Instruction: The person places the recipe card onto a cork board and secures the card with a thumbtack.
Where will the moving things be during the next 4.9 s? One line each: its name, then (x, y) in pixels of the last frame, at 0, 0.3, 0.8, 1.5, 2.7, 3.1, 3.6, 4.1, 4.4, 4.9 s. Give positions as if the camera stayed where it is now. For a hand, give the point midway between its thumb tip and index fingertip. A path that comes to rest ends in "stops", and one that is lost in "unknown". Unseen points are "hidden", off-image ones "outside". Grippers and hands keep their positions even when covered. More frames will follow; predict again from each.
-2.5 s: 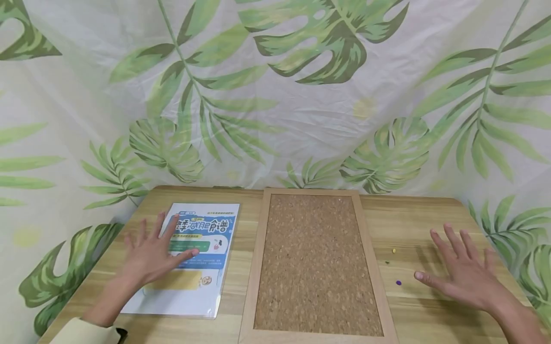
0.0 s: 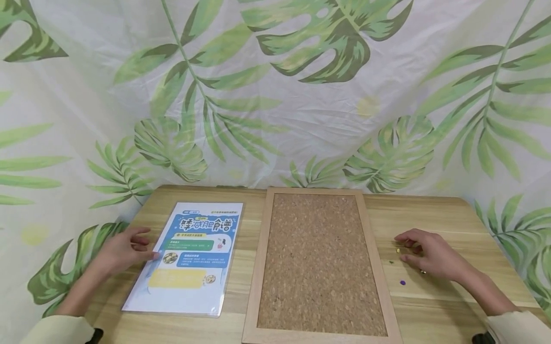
laminated recipe card: (189, 254) (192, 255) (194, 255) (196, 246) (236, 236) (251, 240) (268, 241) (288, 247) (299, 252) (314, 256)
yellow thumbtack: (398, 250) (398, 250) (396, 249) (397, 251) (385, 247) (379, 245) (373, 244) (366, 243) (359, 242) (351, 240)
left hand: (147, 241) (153, 244) (154, 243) (152, 230) (186, 222) (203, 224) (220, 225) (241, 230) (252, 233) (263, 241)
right hand: (385, 248) (382, 248) (382, 249) (384, 251) (372, 246) (365, 245) (360, 244) (354, 244) (347, 243) (340, 242)

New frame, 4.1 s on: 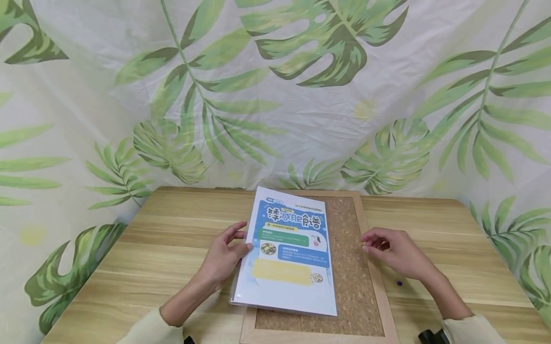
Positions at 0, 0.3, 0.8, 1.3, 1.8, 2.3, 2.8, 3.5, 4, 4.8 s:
laminated recipe card: (287, 248) (297, 253) (313, 257) (315, 263) stops
yellow thumbtack: (363, 244) (357, 243) (349, 241) (342, 239) (331, 233) (343, 213) (324, 211) (299, 209) (291, 208) (281, 207)
left hand: (239, 232) (251, 235) (261, 242) (265, 248) (269, 249) (269, 248) (271, 253) (269, 249) (267, 250) (266, 255)
right hand: (351, 245) (345, 244) (338, 243) (330, 241) (320, 234) (332, 216) (314, 212) (289, 210) (281, 207) (270, 207)

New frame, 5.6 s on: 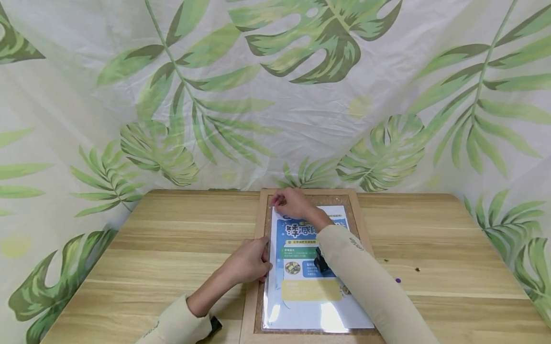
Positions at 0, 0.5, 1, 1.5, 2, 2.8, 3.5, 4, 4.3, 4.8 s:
right hand: (264, 205) (264, 204) (264, 204) (266, 202) (268, 205) (297, 210) (325, 227) (355, 234) (375, 240) (394, 255)

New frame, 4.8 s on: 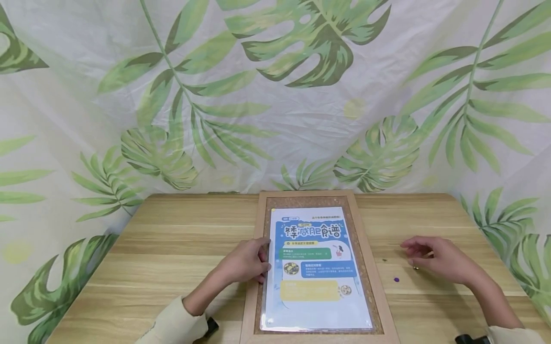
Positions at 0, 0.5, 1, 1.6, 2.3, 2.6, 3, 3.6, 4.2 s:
dark thumbtack: (416, 269) (416, 269) (415, 269) (409, 263) (384, 242) (377, 236) (367, 229) (359, 223) (352, 216)
right hand: (392, 254) (400, 265) (398, 269) (396, 263) (372, 242) (365, 237) (357, 230) (347, 222) (340, 216)

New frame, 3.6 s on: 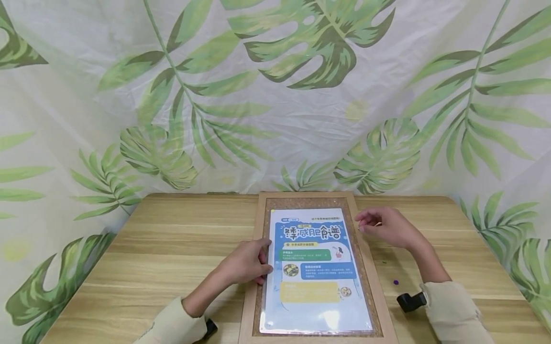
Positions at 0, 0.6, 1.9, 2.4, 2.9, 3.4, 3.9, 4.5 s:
dark thumbtack: (359, 225) (352, 218) (342, 210) stops
right hand: (347, 224) (340, 218) (330, 210) (330, 209) (328, 207) (328, 206) (338, 215) (367, 250)

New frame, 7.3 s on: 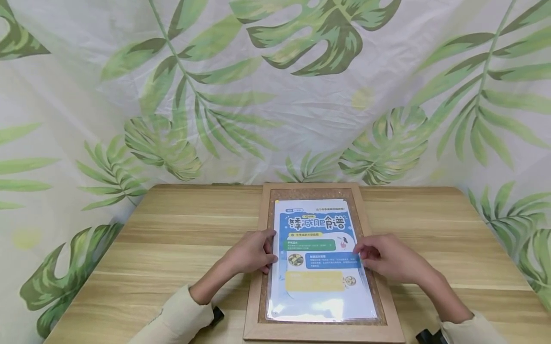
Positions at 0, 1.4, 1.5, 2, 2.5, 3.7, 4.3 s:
green thumbtack: (359, 257) (296, 295) (295, 297) (291, 301) (283, 306) (271, 313) (270, 314)
right hand: (346, 257) (291, 296) (289, 297) (283, 299) (276, 304) (262, 310) (260, 310)

